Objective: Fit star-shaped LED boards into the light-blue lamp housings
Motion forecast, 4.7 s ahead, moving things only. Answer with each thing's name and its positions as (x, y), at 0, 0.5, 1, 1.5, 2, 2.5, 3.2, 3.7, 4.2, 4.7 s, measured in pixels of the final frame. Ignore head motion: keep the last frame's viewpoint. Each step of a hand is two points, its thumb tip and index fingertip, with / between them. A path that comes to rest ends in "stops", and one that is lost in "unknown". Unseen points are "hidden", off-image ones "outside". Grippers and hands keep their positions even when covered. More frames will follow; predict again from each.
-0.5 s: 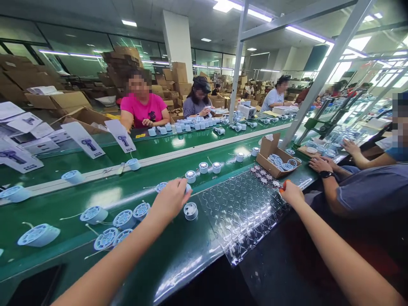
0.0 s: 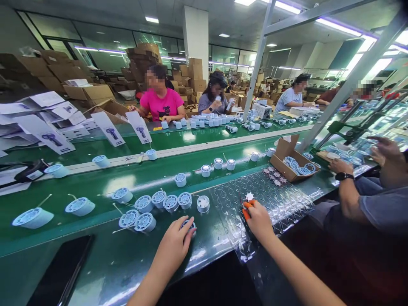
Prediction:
light-blue lamp housing: (189, 226) (195, 231) (197, 231) (197, 232) (197, 231) (211, 234) (174, 178) stops
light-blue lamp housing: (180, 179) (180, 179) (180, 179) (180, 179) (180, 179) (180, 179) (180, 179) (180, 179) (210, 179) (198, 238)
star-shaped LED board: (245, 207) (249, 211) (223, 212) (202, 228) (201, 228) (210, 244) (173, 177) hidden hidden hidden
star-shaped LED board: (249, 196) (249, 196) (249, 196) (249, 196) (249, 196) (249, 196) (249, 198) (247, 200) (244, 215) (204, 234)
left hand: (192, 229)/(195, 219) (191, 219)/(187, 233) (194, 229)/(202, 212) (189, 230)/(195, 225) (203, 242)/(204, 225) (210, 241)/(208, 222) (181, 185)/(175, 175) (190, 175)/(188, 166) (210, 188)/(204, 182) (190, 243)/(194, 246)
right hand: (248, 208)/(246, 204) (247, 213)/(247, 208) (227, 219)/(225, 207) (208, 233)/(201, 229) (205, 234)/(198, 230) (206, 251)/(216, 214) (254, 204)/(247, 194) (248, 198)/(249, 194) (240, 221)/(244, 210) (201, 239)/(206, 232)

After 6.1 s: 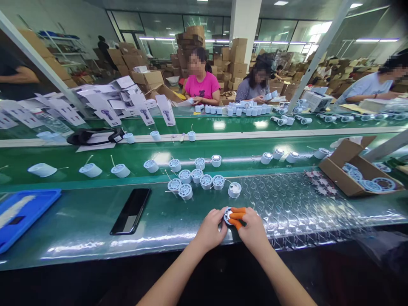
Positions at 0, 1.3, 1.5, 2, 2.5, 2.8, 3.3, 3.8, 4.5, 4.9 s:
light-blue lamp housing: (229, 216) (254, 151) (254, 155) stops
light-blue lamp housing: (200, 162) (200, 162) (206, 161) (220, 158) (225, 206) (225, 209) (230, 209) (229, 210) (226, 214) (225, 212)
star-shaped LED board: (229, 214) (244, 152) hidden hidden hidden hidden hidden hidden hidden hidden
star-shaped LED board: hidden (322, 189) (321, 190) (334, 187) (266, 202) (270, 203) (270, 207) (268, 212) (235, 222) (231, 211)
left hand: (225, 223)/(231, 210) (244, 159)/(242, 152) (230, 158)/(228, 146) (215, 169)/(214, 158) (219, 207)/(219, 202) (220, 199)/(213, 209) (219, 203)/(216, 213) (242, 213)/(251, 200) (226, 221)/(231, 223) (221, 209)/(225, 207)
right hand: (232, 219)/(229, 218) (317, 191)/(322, 188) (316, 190)/(321, 188) (321, 185)/(324, 186) (266, 204)/(266, 198) (264, 202)/(270, 198) (266, 207)/(270, 204) (265, 213)/(263, 204) (240, 229)/(234, 214) (237, 216)/(231, 211)

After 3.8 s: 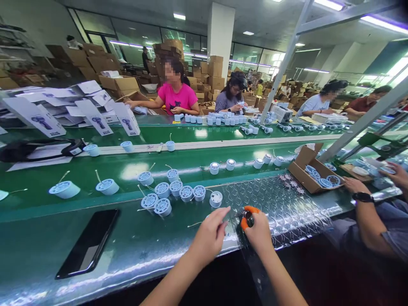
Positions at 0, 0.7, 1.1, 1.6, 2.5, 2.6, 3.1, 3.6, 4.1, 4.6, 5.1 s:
light-blue lamp housing: (209, 223) (212, 224) (213, 222) (214, 224) (212, 224) (212, 224) (212, 224) (214, 222) (232, 218) (218, 165) (226, 166)
light-blue lamp housing: (173, 175) (173, 175) (173, 175) (173, 175) (173, 175) (173, 175) (173, 175) (173, 175) (173, 175) (195, 180) (207, 184)
star-shaped LED board: (249, 218) (216, 234) (213, 223) (211, 221) (209, 223) (209, 223) (212, 222) (214, 219) (226, 214) (218, 164) hidden
left hand: (223, 223)/(231, 209) (207, 235)/(213, 236) (203, 222)/(207, 220) (205, 226)/(212, 217) (205, 226)/(212, 217) (205, 226)/(213, 216) (205, 224)/(212, 216) (216, 233)/(213, 212) (231, 226)/(229, 204) (220, 170)/(217, 162) (211, 184)/(206, 179)
right hand: (246, 219)/(244, 210) (222, 241)/(215, 227) (219, 228)/(213, 223) (213, 228)/(212, 223) (216, 225)/(207, 223) (217, 225)/(207, 222) (219, 224)/(210, 222) (230, 222)/(228, 209) (251, 217)/(246, 208) (283, 192)/(282, 188) (277, 177)/(281, 176)

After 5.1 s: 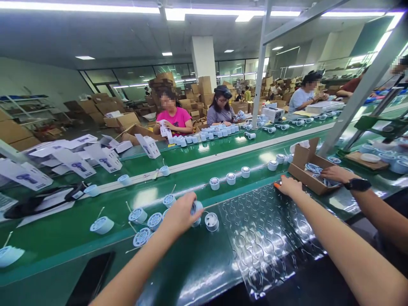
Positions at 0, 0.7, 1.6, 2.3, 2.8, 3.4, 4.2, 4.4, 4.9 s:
light-blue lamp housing: (196, 210) (199, 254) (202, 259) (201, 263) (224, 263) (205, 185) (200, 192) stops
light-blue lamp housing: (170, 201) (170, 201) (170, 201) (170, 201) (170, 201) (175, 223) (186, 265) (189, 271) (198, 267)
star-shaped LED board: (279, 183) (268, 202) (198, 262) (199, 261) (218, 270) (205, 183) hidden hidden hidden
star-shaped LED board: hidden hidden hidden hidden hidden (291, 191) (273, 215) (268, 222) (252, 242)
left hand: (201, 210)/(196, 204) (187, 247)/(187, 256) (188, 256)/(195, 254) (200, 278)/(205, 253) (217, 275)/(211, 249) (210, 189)/(206, 185) (191, 277)/(193, 251) (185, 264)/(191, 258) (185, 260)/(192, 256)
right hand: (276, 184)/(281, 182) (262, 206)/(267, 197) (204, 269)/(198, 263) (203, 271)/(198, 264) (213, 273)/(219, 244) (286, 197)/(287, 193) (255, 244)/(245, 229) (247, 238)/(246, 223) (244, 246)/(247, 236)

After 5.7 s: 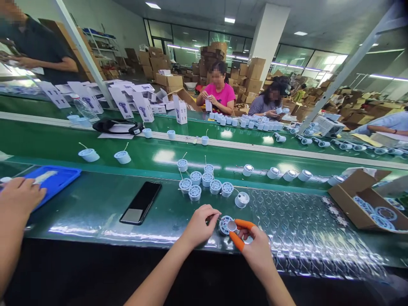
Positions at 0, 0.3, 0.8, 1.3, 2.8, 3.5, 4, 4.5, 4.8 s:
light-blue lamp housing: (226, 225) (226, 226) (227, 226) (239, 233) (241, 171) stops
light-blue lamp housing: (208, 169) (208, 169) (208, 169) (208, 169) (234, 199) (224, 209) (229, 213) (230, 215) (233, 215)
star-shaped LED board: hidden hidden hidden hidden hidden (262, 196) (242, 201) (237, 206) (236, 209)
left hand: (218, 215)/(223, 217) (218, 220)/(227, 217) (217, 227)/(226, 216) (241, 241)/(241, 221) (233, 207)/(234, 192) (224, 196)/(226, 197) (226, 205)/(231, 206) (227, 207)/(232, 211) (229, 206)/(230, 207)
right hand: (232, 234)/(235, 223) (229, 230)/(231, 223) (231, 229)/(228, 225) (258, 237)/(257, 229) (334, 196)/(333, 197) (263, 199)/(263, 190) (237, 208)/(241, 195) (235, 213)/(236, 200) (234, 213)/(233, 202)

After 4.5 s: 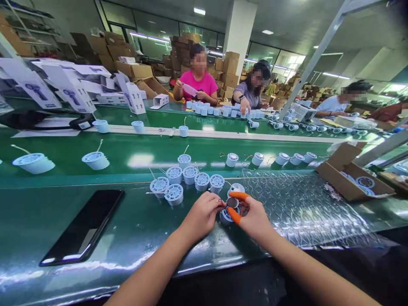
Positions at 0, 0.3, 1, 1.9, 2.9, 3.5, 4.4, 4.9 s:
star-shaped LED board: (233, 202) (231, 206) (231, 208) (236, 204) (234, 214) (227, 212) stops
left hand: (220, 205)/(227, 210) (222, 204)/(225, 205) (217, 212)/(223, 212) (213, 219)/(215, 193) (220, 211)/(227, 213) (218, 214)/(225, 207) (229, 228)/(227, 214) (231, 227)/(228, 215)
right hand: (231, 211)/(230, 195) (230, 211)/(226, 198) (233, 214)/(227, 201) (237, 215)/(233, 197) (241, 223)/(236, 217) (234, 220)/(226, 216) stops

